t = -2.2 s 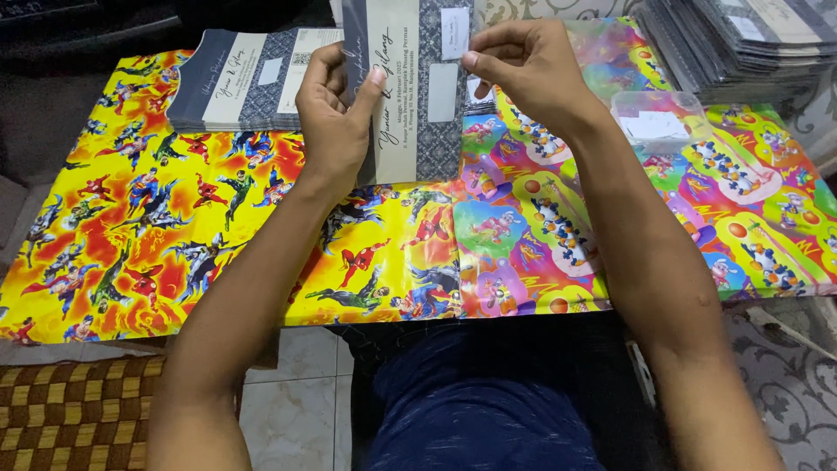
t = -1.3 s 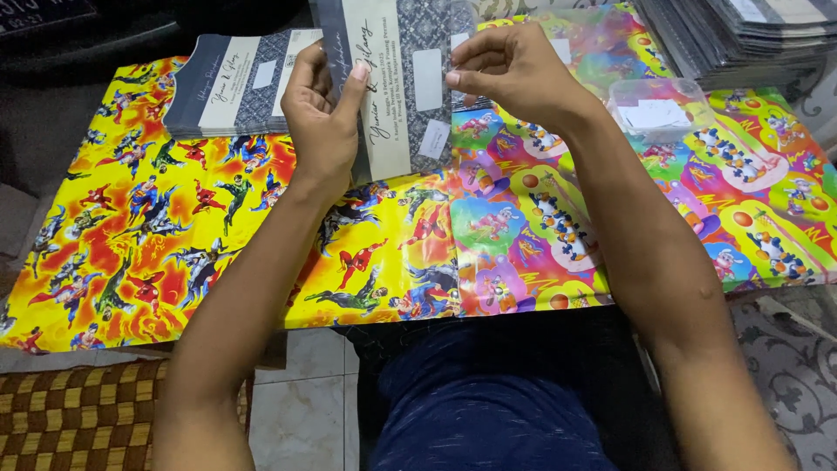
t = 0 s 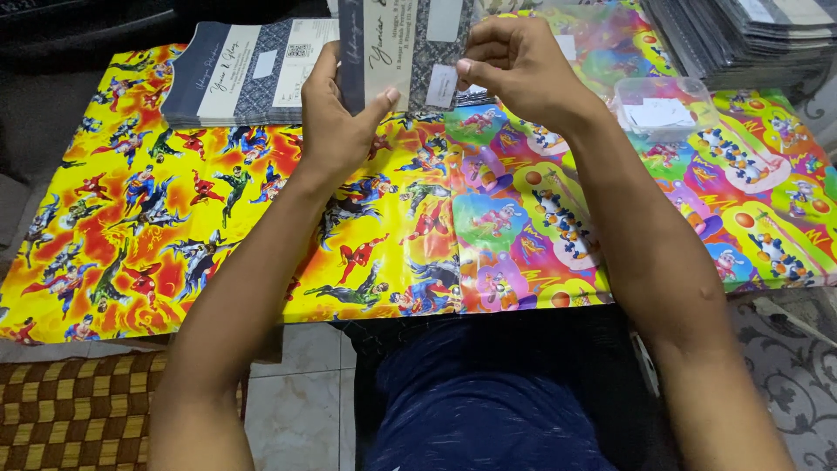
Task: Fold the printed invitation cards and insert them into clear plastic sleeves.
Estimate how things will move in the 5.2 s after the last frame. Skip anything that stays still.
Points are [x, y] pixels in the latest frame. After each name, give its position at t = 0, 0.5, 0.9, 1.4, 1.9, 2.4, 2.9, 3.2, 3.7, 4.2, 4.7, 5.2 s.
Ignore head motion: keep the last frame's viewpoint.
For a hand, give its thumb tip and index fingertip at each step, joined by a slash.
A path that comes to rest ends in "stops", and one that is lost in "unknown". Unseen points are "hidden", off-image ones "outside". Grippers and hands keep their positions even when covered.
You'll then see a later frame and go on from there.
folded invitation card in clear sleeve: [403, 34] [396, 37] [390, 38] [405, 55] [400, 56] [420, 32] [445, 66] [443, 80] [441, 78] [426, 39] [425, 38] [416, 44]
left hand: [401, 90]/[371, 49] [404, 92]/[370, 47] [405, 92]/[369, 48] [386, 81]/[373, 58] [396, 100]/[371, 61] [365, 64]/[347, 35] [367, 62]/[345, 29] [371, 67]/[349, 38] [375, 76]/[355, 42] [383, 85]/[350, 74] [395, 93]/[380, 70] [392, 88]/[376, 64]
right hand: [457, 68]/[462, 53] [453, 71]/[456, 59] [450, 61]/[457, 53] [462, 89]/[462, 82] [454, 90]/[458, 78] [482, 47]/[501, 5] [506, 93]/[495, 73] [507, 99]/[489, 70] [507, 102]/[493, 81] [481, 57]/[482, 42] [477, 33]/[483, 36] [480, 42]/[479, 38]

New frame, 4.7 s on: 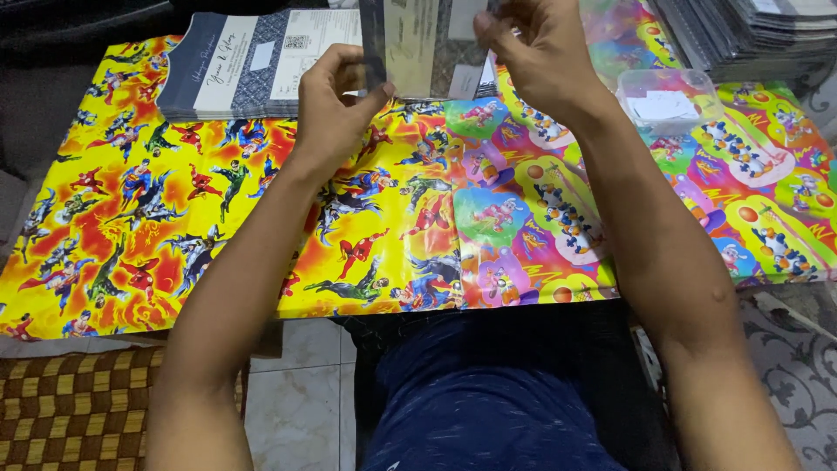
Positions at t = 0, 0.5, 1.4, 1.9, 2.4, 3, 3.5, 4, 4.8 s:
folded invitation card in clear sleeve: [424, 29] [414, 35] [412, 47] [404, 34] [402, 27] [439, 35] [439, 46] [442, 51] [438, 37]
left hand: [394, 86]/[378, 62] [390, 80]/[374, 56] [389, 84]/[373, 61] [382, 74]/[364, 51] [374, 66]/[358, 33] [397, 91]/[383, 52] [407, 110]/[391, 70] [402, 109]/[385, 70] [402, 100]/[397, 66]
right hand: [477, 23]/[483, 26] [480, 33]/[479, 29] [460, 62]/[465, 58] [444, 92]/[462, 36] [462, 69]/[462, 46] [491, 51]/[490, 61] [487, 73]/[490, 71] [479, 114]/[490, 77] [475, 91]/[493, 74]

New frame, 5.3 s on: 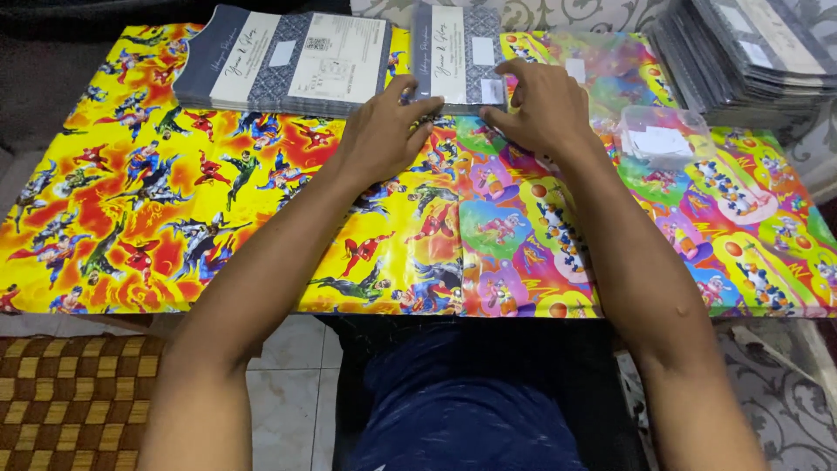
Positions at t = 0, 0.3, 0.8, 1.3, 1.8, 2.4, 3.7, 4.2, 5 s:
unfolded navy and cream invitation card: [284, 55] [284, 55] [284, 55] [298, 60] [295, 70] [341, 97] [422, 115] [425, 108] [442, 82]
left hand: [436, 129]/[442, 104] [439, 130]/[446, 105] [416, 94]/[415, 61] [292, 115]/[303, 73] [311, 117]/[302, 86] [380, 134]/[364, 130] [334, 110]/[355, 80] [346, 108]/[364, 64] [346, 84]/[375, 64]
right hand: [485, 112]/[502, 77] [488, 108]/[503, 91] [489, 114]/[509, 83] [476, 117]/[478, 115] [430, 151]/[431, 150] [427, 149]/[412, 81] [504, 107]/[479, 83] [516, 101]/[487, 67] [550, 83]/[516, 43]

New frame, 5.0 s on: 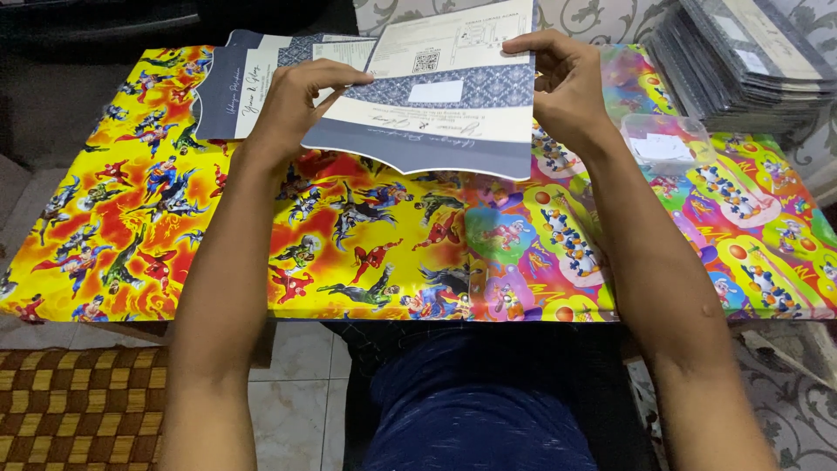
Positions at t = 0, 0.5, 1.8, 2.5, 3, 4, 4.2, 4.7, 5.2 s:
unfolded navy and cream invitation card: [435, 92] [421, 45] [437, 84] [446, 149] [446, 151] [451, 159] [454, 162] [459, 186] [451, 194]
left hand: [344, 96]/[371, 76] [343, 56]/[353, 56] [373, 83]/[360, 48] [378, 146]/[384, 130] [360, 155]/[377, 135] [364, 157]/[383, 144] [362, 162]/[387, 151] [375, 188]/[396, 179] [372, 182]/[397, 171]
right hand: [541, 90]/[506, 52] [518, 52]/[504, 47] [516, 40]/[539, 91] [504, 136]/[549, 160] [530, 146]/[541, 149] [530, 157]/[530, 148] [526, 160]/[531, 155] [526, 190]/[531, 180] [516, 201]/[517, 194]

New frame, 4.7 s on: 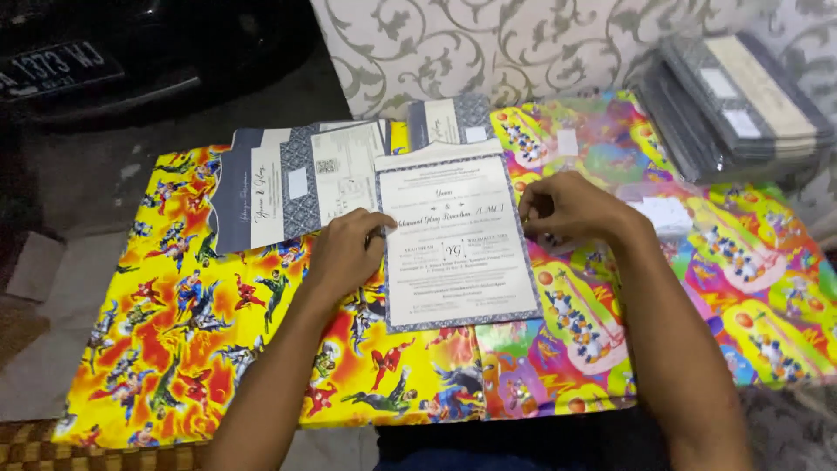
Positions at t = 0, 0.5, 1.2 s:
unfolded navy and cream invitation card: [455, 238] [448, 244] [443, 212]
left hand: [372, 243]/[393, 232] [369, 236]/[394, 225] [368, 231]/[384, 210]
right hand: [521, 240]/[526, 228] [513, 248]/[514, 239] [510, 213]/[513, 200]

